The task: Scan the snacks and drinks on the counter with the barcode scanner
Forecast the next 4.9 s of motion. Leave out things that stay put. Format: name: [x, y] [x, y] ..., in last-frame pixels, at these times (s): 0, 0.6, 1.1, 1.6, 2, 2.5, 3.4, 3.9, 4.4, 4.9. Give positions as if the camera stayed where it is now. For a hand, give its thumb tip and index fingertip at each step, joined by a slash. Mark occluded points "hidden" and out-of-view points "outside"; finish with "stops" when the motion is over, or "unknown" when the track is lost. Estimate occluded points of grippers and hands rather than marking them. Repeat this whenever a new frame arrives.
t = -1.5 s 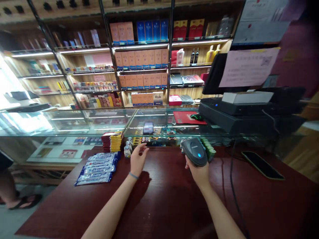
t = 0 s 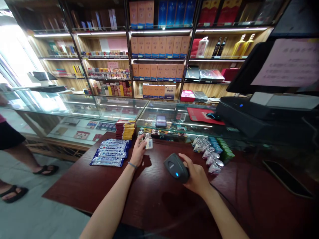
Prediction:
dark grey barcode scanner: [176, 168] [178, 167] [209, 156] [252, 151] [258, 151] [255, 150] [213, 157] [187, 163] [192, 162] [187, 165]
small foil-capped drink bottle: [149, 141] [149, 141] [165, 142] [197, 148] [199, 149] [200, 150] [199, 149] stops
small foil-capped drink bottle: [141, 137] [141, 137] [141, 137] [141, 137] [141, 137] [141, 137] [141, 137] [140, 138] [146, 138] [156, 143]
left hand: [147, 141]/[144, 135] [147, 141]/[146, 135] [167, 144]/[162, 137] [202, 154]/[195, 144] [203, 156]/[198, 147] [203, 156]/[199, 147] [186, 149]/[184, 142] [145, 140]/[139, 131] [149, 138]/[141, 131] [155, 142]/[155, 137]
right hand: [183, 175]/[180, 155] [184, 175]/[179, 160] [201, 162]/[208, 149] [233, 153]/[237, 153] [242, 154]/[248, 153] [246, 155]/[252, 147] [216, 155]/[212, 151] [190, 168]/[186, 164] [191, 168]/[187, 158] [191, 173]/[187, 158]

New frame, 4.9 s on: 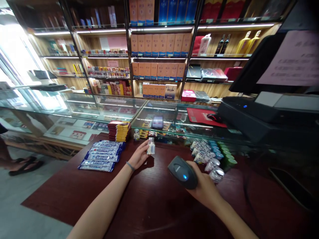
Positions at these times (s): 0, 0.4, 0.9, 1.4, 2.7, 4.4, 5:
dark grey barcode scanner: [182, 173] [179, 177] [191, 169] [235, 155] [260, 155] hidden [176, 178]
small foil-capped drink bottle: [151, 146] [150, 146] [149, 147] [168, 151] [202, 163] stops
small foil-capped drink bottle: [137, 135] [137, 135] [137, 135] [137, 135] [137, 135] [146, 141] [149, 145]
left hand: [149, 145]/[150, 140] [150, 144]/[151, 141] [149, 144]/[147, 137] [170, 150]/[165, 140] [202, 172]/[199, 155] [144, 139]/[141, 132] unknown
right hand: [187, 183]/[183, 165] [186, 186]/[180, 175] [191, 177]/[188, 164] [220, 160]/[224, 162] [240, 159]/[243, 166] unknown

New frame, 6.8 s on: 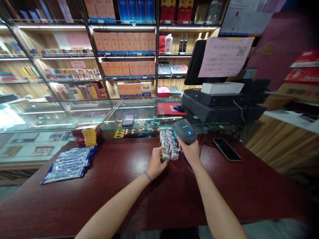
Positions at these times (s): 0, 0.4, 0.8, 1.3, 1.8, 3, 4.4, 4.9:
dark grey barcode scanner: [185, 131] [186, 132] [186, 132] [174, 137] [149, 152] [146, 153] [141, 160] [169, 138]
yellow and maroon snack packet: [90, 127] [90, 127] [90, 127] [90, 127] [90, 127] [88, 130] [113, 142] [122, 136]
left hand: [166, 161]/[165, 149] [167, 160]/[166, 150] [168, 161]/[166, 148] [151, 156]/[145, 143] [94, 156]/[89, 148] [87, 134]/[92, 129] [112, 144]/[110, 145] [123, 139]/[121, 137]
right hand: [177, 138]/[180, 138] [177, 138]/[180, 138] [177, 137]/[181, 141] [162, 144]/[168, 152] [139, 161]/[143, 161] [140, 162]/[143, 162] [141, 168]/[142, 160] [159, 146]/[165, 151]

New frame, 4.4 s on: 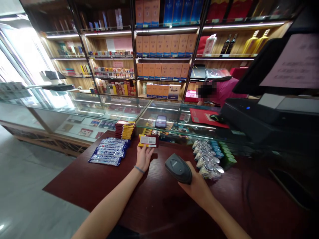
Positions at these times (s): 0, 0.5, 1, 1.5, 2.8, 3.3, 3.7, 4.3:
dark grey barcode scanner: [178, 169] [224, 156] [249, 154] [253, 154] [208, 163] [181, 166] [186, 166] [181, 165]
yellow and maroon snack packet: [148, 141] [159, 137] [183, 153] [187, 147] [183, 147] stops
yellow and maroon snack packet: [129, 124] [129, 124] [129, 124] [129, 124] [129, 124] [128, 125] [128, 124] [153, 141]
left hand: [146, 143]/[143, 143] [159, 141]/[157, 138] [181, 157]/[185, 157] [189, 155]/[191, 153] [140, 132]/[144, 126] [127, 130]/[132, 124] [126, 128]/[128, 122] [151, 144]/[148, 144]
right hand: [179, 178]/[180, 169] [210, 162]/[215, 169] [229, 157]/[233, 169] [234, 156]/[236, 171] [195, 167]/[200, 177] [177, 175]/[179, 162] [179, 172]/[181, 164] [181, 174]/[182, 163]

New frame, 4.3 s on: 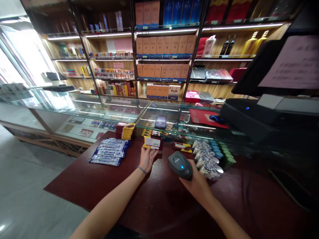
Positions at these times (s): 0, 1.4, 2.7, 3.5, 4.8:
dark grey barcode scanner: [180, 165] [226, 153] [250, 152] [212, 158] [182, 147]
yellow and maroon snack packet: [153, 142] [166, 139] [185, 146] stops
left hand: [151, 145]/[148, 145] [166, 137]/[165, 136] [188, 153]/[191, 149] [141, 131]/[144, 127] [131, 131]/[129, 128]
right hand: [180, 174]/[182, 163] [215, 158]/[219, 159] [236, 156]/[239, 162] [201, 163]/[205, 169] [180, 154]/[183, 146]

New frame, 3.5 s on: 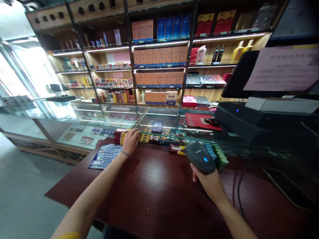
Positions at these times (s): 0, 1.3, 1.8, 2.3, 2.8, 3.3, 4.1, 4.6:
dark grey barcode scanner: [200, 157] [175, 148] [171, 156] [164, 160] [167, 156] [198, 138] [236, 137] [230, 136]
yellow and maroon snack packet: [126, 133] [130, 132] [145, 145] [142, 145] [143, 144] [157, 140] [185, 147] [185, 146]
left hand: [138, 135]/[141, 131] [128, 135]/[126, 133] [143, 146]/[141, 146] [142, 147]/[139, 147] [143, 148]/[140, 147] [155, 142]/[154, 140] [182, 154]/[188, 151] [182, 153]/[187, 150]
right hand: [191, 162]/[194, 168] [173, 156]/[176, 148] [169, 164]/[170, 151] [162, 168]/[162, 160] [165, 165]/[166, 157] [192, 143]/[196, 144] [227, 142]/[234, 146] [221, 141]/[228, 146]

